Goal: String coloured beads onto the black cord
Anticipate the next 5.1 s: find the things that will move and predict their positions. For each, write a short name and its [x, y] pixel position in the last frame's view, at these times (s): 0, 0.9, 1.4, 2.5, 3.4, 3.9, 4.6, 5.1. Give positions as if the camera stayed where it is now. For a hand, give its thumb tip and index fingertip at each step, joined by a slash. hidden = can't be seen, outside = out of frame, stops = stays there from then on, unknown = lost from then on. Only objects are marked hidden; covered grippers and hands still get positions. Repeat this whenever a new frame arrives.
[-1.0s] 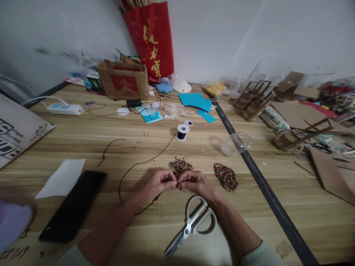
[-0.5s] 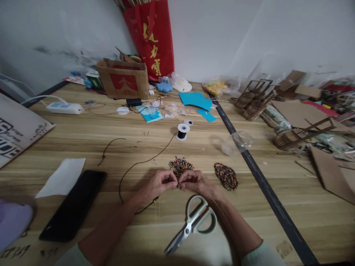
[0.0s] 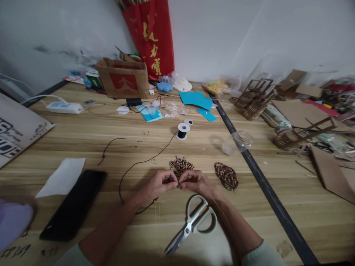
right hand: [180, 187]/[180, 185] [179, 187]/[181, 184] [180, 187]/[182, 184] [179, 188]/[181, 185] [181, 182]/[181, 184] [180, 183]/[181, 185] [179, 183]/[181, 185] [195, 166]/[196, 169]

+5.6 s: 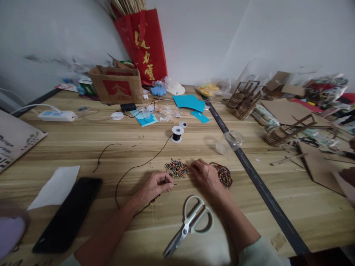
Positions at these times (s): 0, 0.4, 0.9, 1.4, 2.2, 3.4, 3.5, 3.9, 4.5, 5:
small coloured bead: hidden hidden hidden hidden [179, 178] [174, 185] stops
right hand: [193, 167]/[191, 169] [192, 168]/[189, 169] [190, 169]/[187, 170] [189, 170]/[186, 170] [179, 180]/[180, 179] [175, 188]/[177, 185] stops

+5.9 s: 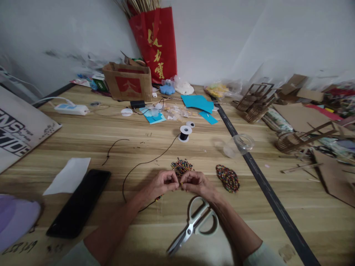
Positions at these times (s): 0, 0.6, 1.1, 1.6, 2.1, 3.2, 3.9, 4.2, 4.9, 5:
right hand: [181, 187]/[182, 185] [181, 188]/[183, 185] [181, 188]/[183, 186] [182, 185]/[183, 186] [183, 182]/[184, 184] [181, 185]/[183, 186] [199, 167]/[201, 170] [196, 175]/[195, 175] [197, 176]/[194, 176] [195, 176]/[193, 178]

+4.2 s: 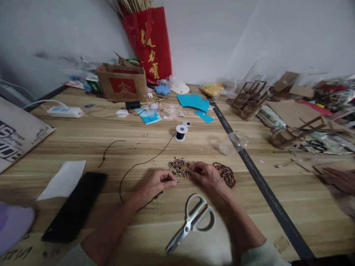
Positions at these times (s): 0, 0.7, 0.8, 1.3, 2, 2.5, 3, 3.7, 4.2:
small coloured bead: hidden [189, 170] [189, 171] [181, 181] [179, 183] stops
right hand: [192, 173]/[191, 174] [193, 174]/[190, 174] [191, 175]/[189, 176] [180, 184]/[183, 184] [178, 187]/[182, 186] stops

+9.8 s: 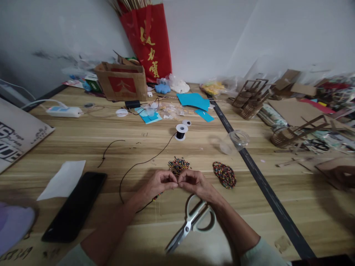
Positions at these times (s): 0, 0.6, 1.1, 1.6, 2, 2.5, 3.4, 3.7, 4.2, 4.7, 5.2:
small coloured bead: hidden hidden hidden hidden hidden hidden hidden hidden [186, 175] [180, 182] [178, 185]
left hand: [180, 186]/[176, 185] [179, 186]/[175, 187] [178, 186]/[176, 186] [179, 186]/[176, 186] [175, 195]/[172, 194] [171, 190]/[169, 189] [179, 182]/[174, 181] [180, 182]/[175, 182] [180, 181]/[174, 181] [178, 184]/[174, 183] [178, 187]/[174, 186]
right hand: [178, 185]/[180, 186] [178, 186]/[180, 186] [178, 185]/[181, 186] [199, 162]/[198, 164] [195, 168]/[192, 168] [194, 172]/[191, 171] [193, 174]/[189, 173] [193, 174]/[189, 174] [188, 177]/[187, 180] [179, 185]/[182, 184] [178, 188]/[180, 185]

